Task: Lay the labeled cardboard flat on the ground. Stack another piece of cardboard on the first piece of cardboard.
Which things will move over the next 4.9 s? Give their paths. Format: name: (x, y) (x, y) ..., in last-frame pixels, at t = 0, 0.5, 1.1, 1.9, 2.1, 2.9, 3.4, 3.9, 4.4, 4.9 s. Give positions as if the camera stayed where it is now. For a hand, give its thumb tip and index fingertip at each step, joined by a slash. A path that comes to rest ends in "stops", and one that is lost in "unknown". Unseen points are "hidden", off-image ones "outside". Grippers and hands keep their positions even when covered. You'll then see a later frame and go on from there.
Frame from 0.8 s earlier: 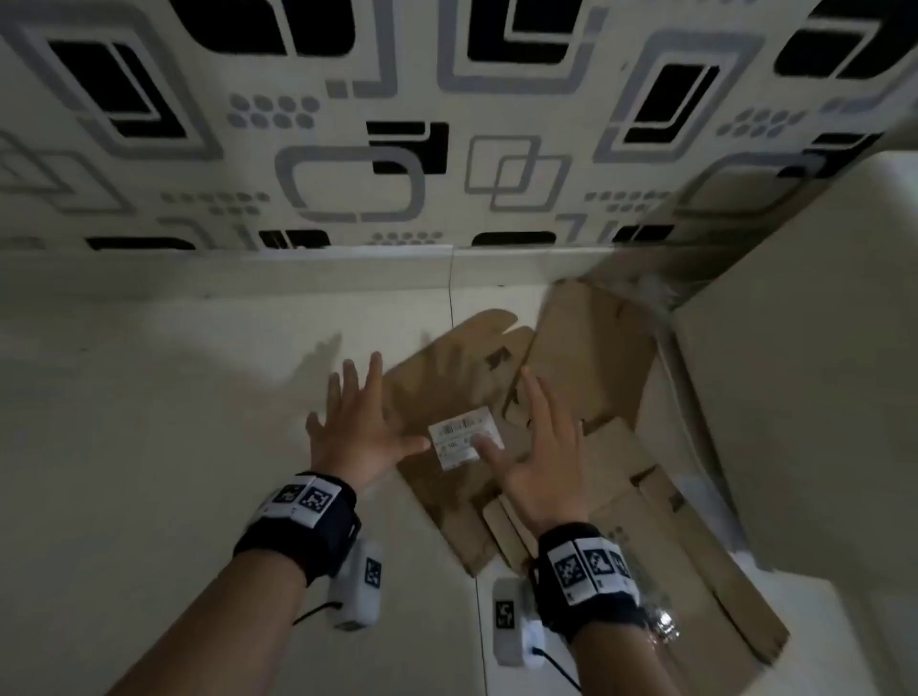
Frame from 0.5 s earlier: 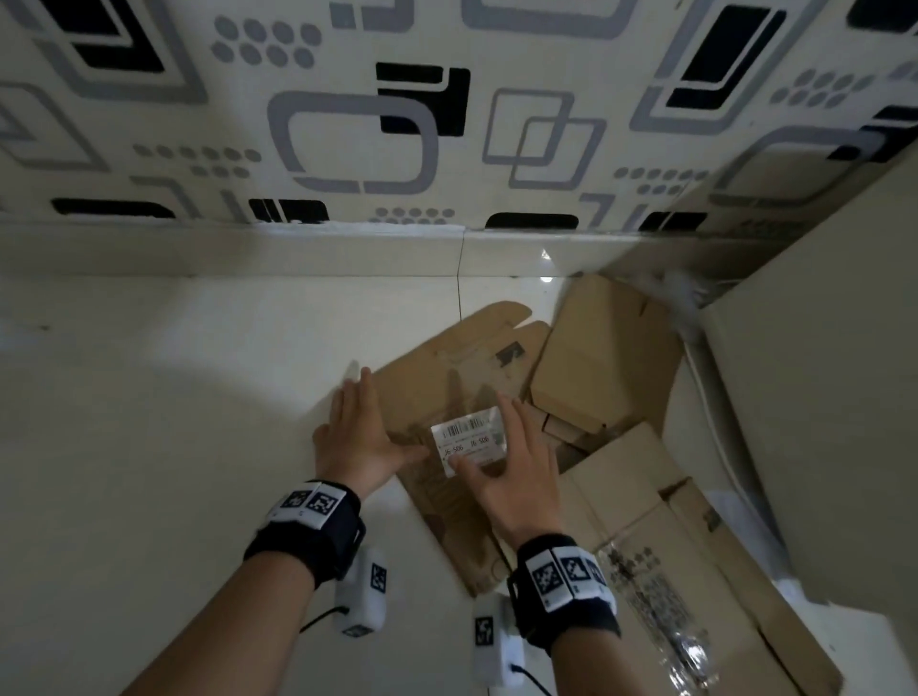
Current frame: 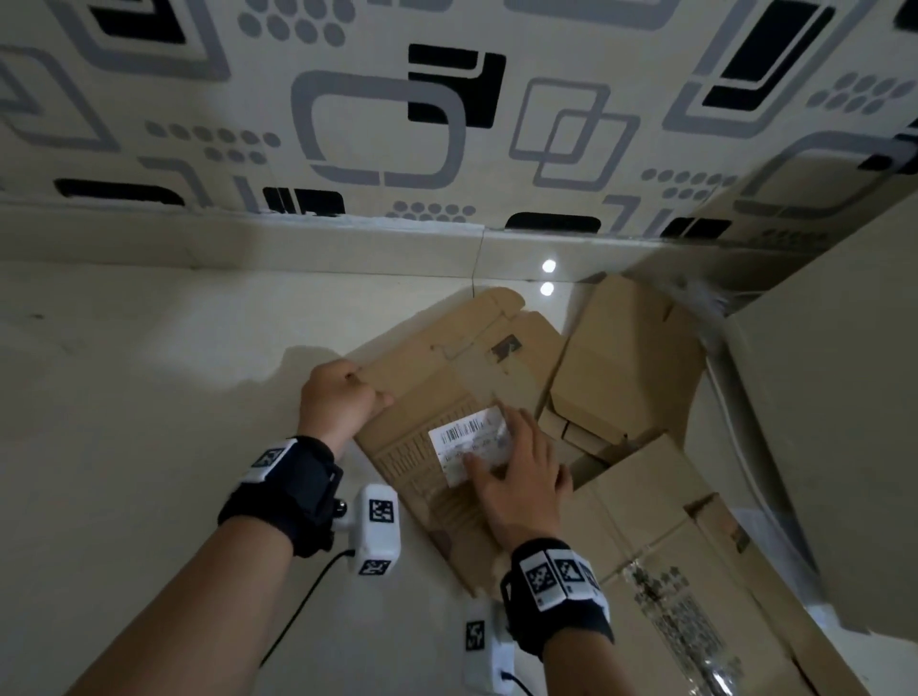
flattened cardboard with white label: (459, 416) (346, 395) (327, 404) (322, 367) (325, 368) (327, 448) stops
small plain flattened cardboard: (625, 366) (625, 366) (625, 366) (625, 366) (625, 366) (625, 366) (625, 366) (600, 371) (567, 401) (461, 345)
left hand: (390, 396)/(376, 385) (231, 403)/(222, 390) (237, 416)/(253, 401) (221, 414)/(214, 368) (222, 412)/(220, 373) (380, 360)/(384, 335) (571, 396)/(539, 391) (595, 451)/(595, 442) (541, 392)/(538, 384) (386, 357)/(387, 340)
right hand: (471, 450)/(509, 403) (457, 422)/(482, 412) (409, 464)/(414, 452) (286, 458)/(294, 450) (358, 437)/(357, 444) (525, 423)/(557, 396) (577, 461)/(608, 432) (618, 450)/(613, 470) (657, 465)/(673, 456) (548, 399)/(560, 374)

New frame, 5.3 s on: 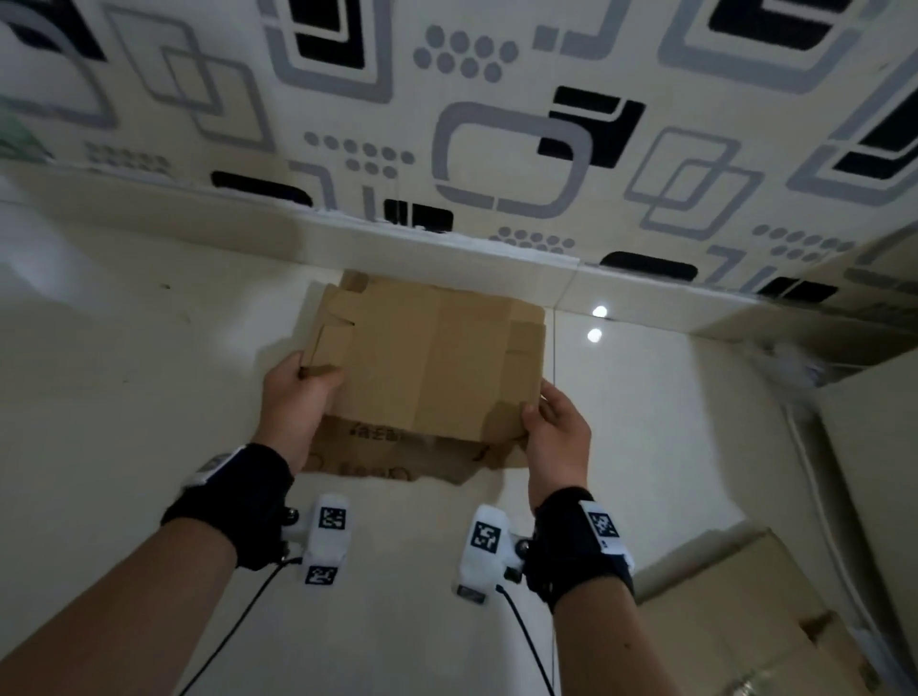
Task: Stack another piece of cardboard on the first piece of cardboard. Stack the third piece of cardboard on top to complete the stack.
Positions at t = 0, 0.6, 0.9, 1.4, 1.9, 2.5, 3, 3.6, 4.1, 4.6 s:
flattened taped box with QR code: (746, 631) (746, 631) (746, 631) (746, 631) outside outside outside (697, 478) (545, 391) (426, 358)
left hand: (344, 370)/(344, 352) (357, 361)/(352, 343) (570, 468)/(565, 453) (673, 605)/(654, 575) (711, 618)/(689, 597) (735, 610)/(722, 605) (716, 594)/(720, 602) (597, 396)/(598, 393) (445, 328)/(433, 327) (313, 372)/(306, 317)
right hand: (528, 416)/(529, 381) (559, 429)/(569, 402) (657, 472)/(674, 454) (757, 526)/(765, 514) (784, 542)/(785, 523) (765, 544)/(768, 514) (757, 534)/(765, 503) (775, 532)/(810, 541) (658, 448)/(672, 431) (552, 398)/(565, 355)

